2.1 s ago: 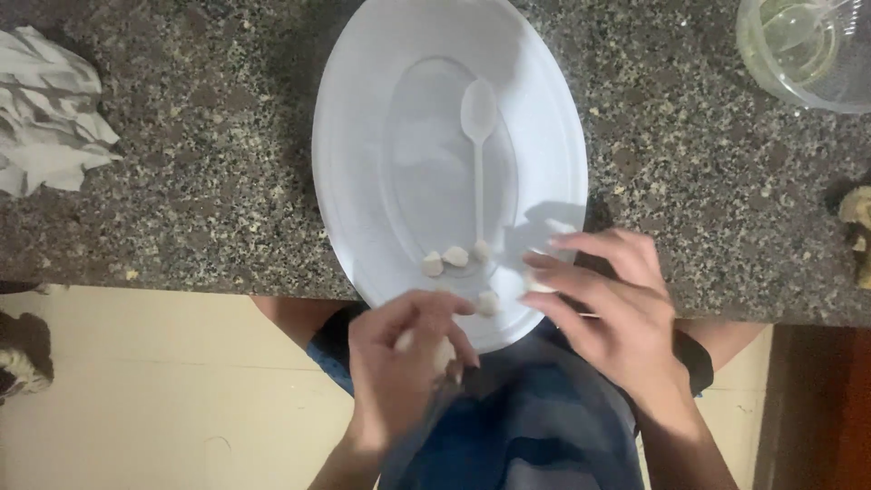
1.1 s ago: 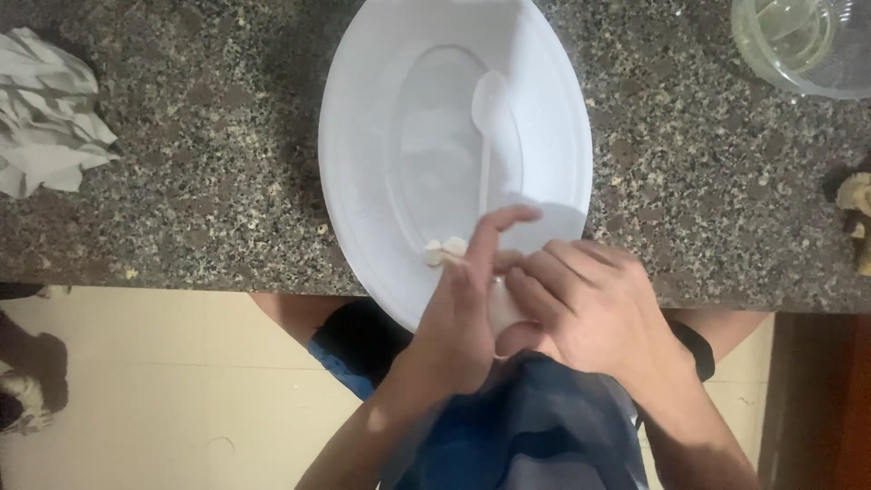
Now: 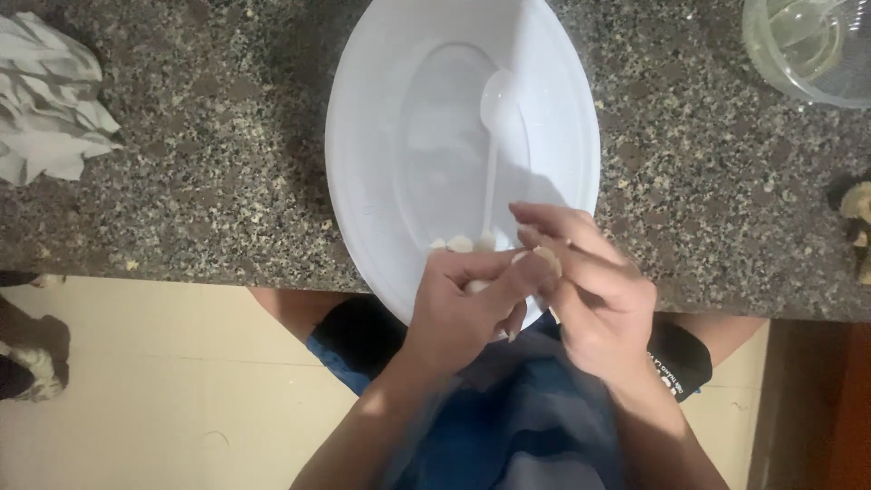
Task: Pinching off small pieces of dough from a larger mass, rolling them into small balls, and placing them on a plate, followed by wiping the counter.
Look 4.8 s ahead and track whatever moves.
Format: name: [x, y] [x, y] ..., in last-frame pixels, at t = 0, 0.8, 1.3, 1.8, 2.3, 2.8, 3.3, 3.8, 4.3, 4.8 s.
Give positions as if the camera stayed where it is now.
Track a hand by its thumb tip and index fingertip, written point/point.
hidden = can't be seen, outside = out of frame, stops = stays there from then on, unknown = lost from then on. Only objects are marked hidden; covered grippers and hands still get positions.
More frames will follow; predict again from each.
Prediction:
large lump of white dough: [479, 289] [477, 298] [500, 323] [495, 311] [480, 308] [348, 272] [372, 255] [369, 274] [421, 283] [384, 277]
small dough ball: [460, 244] [460, 244] [460, 244] [460, 244] [460, 244] [460, 244] [460, 244] [455, 245] [475, 267] [513, 270]
small dough ball: [544, 261] [561, 284] [572, 300] [558, 297] [548, 291] [487, 296] [441, 295] stops
left hand: [545, 259]/[521, 318] [551, 291]/[515, 336] [555, 293]/[567, 316] [571, 305]/[577, 294] [559, 300]/[562, 297] [316, 215]/[370, 226] [328, 207]/[364, 180] [332, 207]/[388, 223] [450, 240]/[449, 293] [381, 230]/[411, 273]
right hand: [546, 258]/[520, 239] [535, 315]/[524, 266] [554, 306]/[562, 288] [555, 299]/[567, 266] [549, 306]/[554, 269] [494, 317]/[491, 295] [474, 307]/[462, 294] [452, 260]/[462, 233] [463, 280]/[474, 257] [504, 271]/[524, 257]

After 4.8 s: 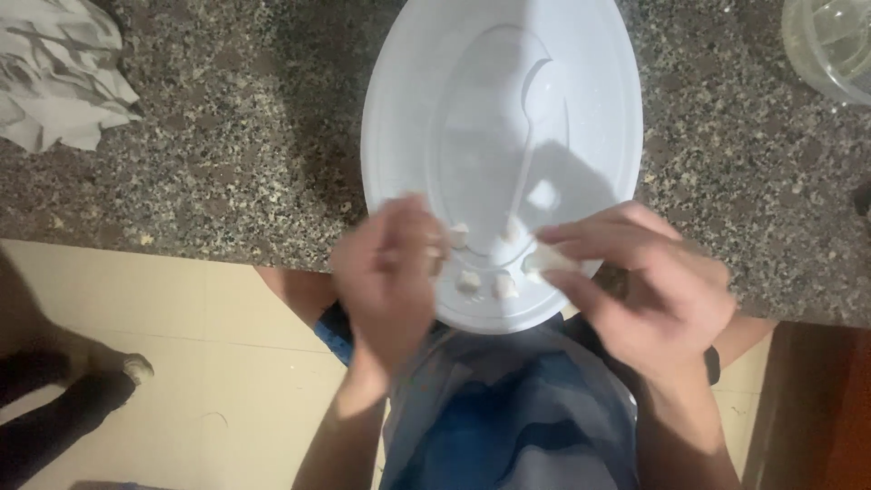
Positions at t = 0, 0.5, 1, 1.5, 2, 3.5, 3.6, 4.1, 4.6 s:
large lump of white dough: [412, 262] [376, 255] [383, 271] [394, 264] [405, 257] [370, 256] [357, 259] [382, 271] hidden
small dough ball: [544, 260] [524, 244] [507, 231] [520, 233] [501, 250] hidden hidden [514, 236] [514, 236]
small dough ball: [512, 231] [512, 231] [512, 231] [512, 231] hidden [482, 233] [484, 213] stops
small dough ball: [505, 286] [505, 286] [505, 286] [505, 286] [505, 286] [505, 286] [505, 286] [506, 286] [549, 297]
left hand: [414, 212]/[440, 258] [348, 191]/[396, 216] [293, 187]/[348, 273] [381, 189]/[409, 268] [449, 222]/[478, 212] [420, 212]/[438, 212] [394, 207]/[431, 228] [425, 232]/[455, 245] [540, 312]/[532, 314]
right hand: [536, 260]/[559, 247] [488, 239]/[491, 225] [501, 254]/[510, 218] [502, 246]/[523, 226] [504, 254]/[512, 233] [482, 260]/[488, 226] [482, 270]/[495, 210] [505, 297]/[513, 275] [548, 290]/[548, 285]

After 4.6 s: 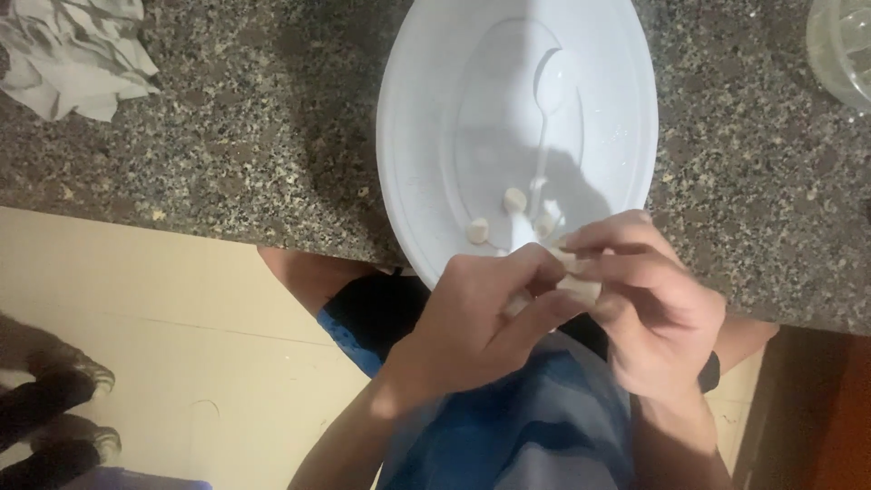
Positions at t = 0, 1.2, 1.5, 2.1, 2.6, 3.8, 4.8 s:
large lump of white dough: hidden [410, 266] [412, 245] [437, 208] [538, 249] [554, 282] [500, 269]
small dough ball: [577, 286] hidden hidden [530, 276] stops
left hand: [574, 298]/[559, 303] [327, 162]/[372, 256] [378, 147]/[388, 240] [398, 135]/[438, 192] [481, 181]/[564, 165] [532, 223]/[515, 290] [565, 234]/[570, 277]
right hand: [576, 279]/[576, 275] [513, 288]/[527, 262] [515, 306]/[523, 265] [514, 247]/[513, 216] [525, 309]/[578, 227] [635, 267]/[598, 279] [637, 245]/[618, 224]

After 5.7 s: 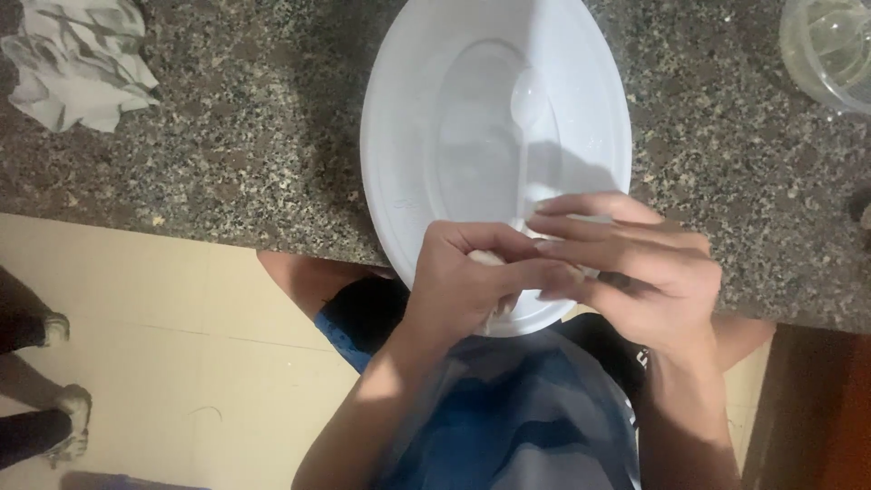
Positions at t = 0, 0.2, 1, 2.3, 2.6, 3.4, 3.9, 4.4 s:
large lump of white dough: [486, 260] [496, 286] [497, 278] [377, 224] [477, 242] [494, 251] [507, 245] hidden
small dough ball: [582, 248] [573, 249] [566, 250] [539, 260] stops
left hand: [568, 268]/[553, 266] [557, 239]/[559, 286] [570, 248]/[581, 248] [376, 232]/[359, 175] [466, 234]/[482, 196] [483, 231]/[515, 190] [463, 224]/[517, 179] [503, 244]/[510, 252]
right hand: [540, 277]/[545, 245] [570, 232]/[570, 233] [572, 250]/[601, 223] [531, 192]/[513, 171] [472, 282]/[524, 249] [502, 296]/[540, 261] [509, 291]/[552, 262] [529, 268]/[551, 302]

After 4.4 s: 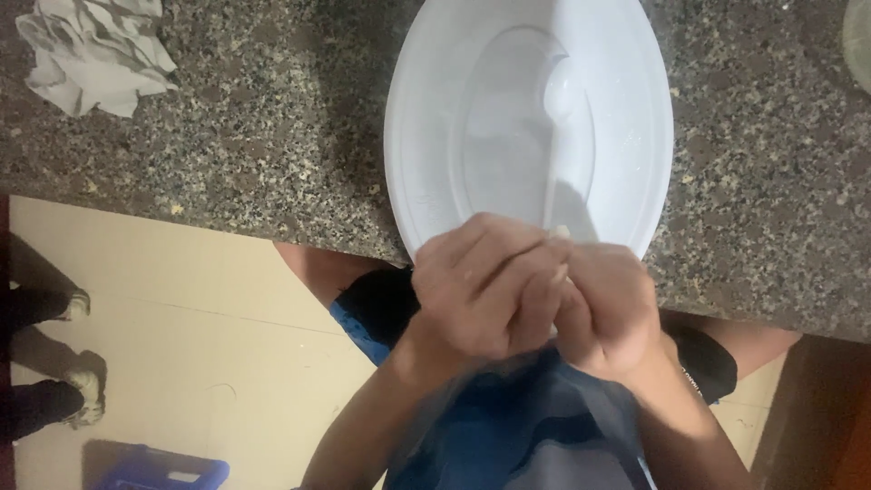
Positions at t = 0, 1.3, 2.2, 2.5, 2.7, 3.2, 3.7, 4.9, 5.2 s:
large lump of white dough: hidden [499, 253] [507, 269] [508, 268] [515, 309] [499, 291] [492, 292] [487, 300] [471, 265]
small dough ball: hidden [625, 237] [583, 253] [569, 258] [570, 270] [570, 257] [569, 268] [556, 268] [548, 236]
left hand: [551, 261]/[551, 265] [559, 208]/[573, 256] [567, 234]/[571, 280] [585, 262]/[556, 304] [556, 250]/[542, 322] [565, 255]/[582, 281] [568, 275]/[561, 304] [560, 273]/[573, 286] [548, 238]/[554, 230]
right hand: [564, 276]/[585, 311] [618, 216]/[595, 202] [567, 243]/[559, 221] [571, 255]/[560, 234] [565, 275]/[572, 250] [564, 262]/[573, 232] [560, 284]/[560, 253] [544, 274]/[558, 244] [539, 255]/[553, 238]

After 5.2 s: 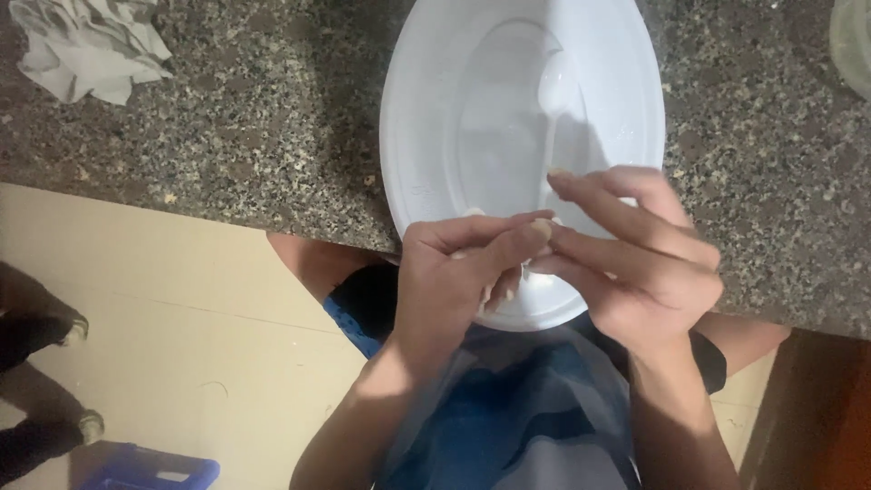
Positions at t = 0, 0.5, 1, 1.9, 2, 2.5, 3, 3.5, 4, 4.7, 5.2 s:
white oval plate: [521, 136] [521, 136] [521, 134] [535, 133] [527, 131] [526, 132] [528, 109] [540, 118] [540, 118] [501, 127] [421, 114]
large lump of white dough: [465, 256] hidden hidden [361, 278] [359, 276] [374, 264] [424, 258] [622, 235] [759, 317] outside outside
small dough ball: hidden [499, 276] [499, 276] [477, 270] [475, 269] [463, 265] [493, 263] stops
small dough ball: [542, 231] [506, 181] hidden hidden hidden hidden [591, 243] stops
clear plastic bowl of oil: [853, 44] [853, 44] [853, 44] [853, 44] [853, 44] [853, 44] [853, 44] [853, 44] [853, 44] [853, 44] outside
left hand: [541, 229]/[547, 222] [511, 197]/[493, 153] [484, 271]/[472, 256] [411, 240]/[391, 267] [410, 235]/[394, 267] [414, 224]/[387, 243] [421, 209]/[393, 224] [471, 177]/[463, 126] [508, 160]/[516, 108] [401, 135]/[382, 169] [320, 104]/[306, 141]
right hand: [532, 246]/[546, 229] [630, 193]/[587, 135] [510, 230]/[520, 220] [418, 236]/[430, 234] [430, 244]/[438, 220] [463, 265]/[472, 255] [531, 282]/[539, 229] [816, 259]/[797, 237] [820, 291]/[802, 267] outside outside

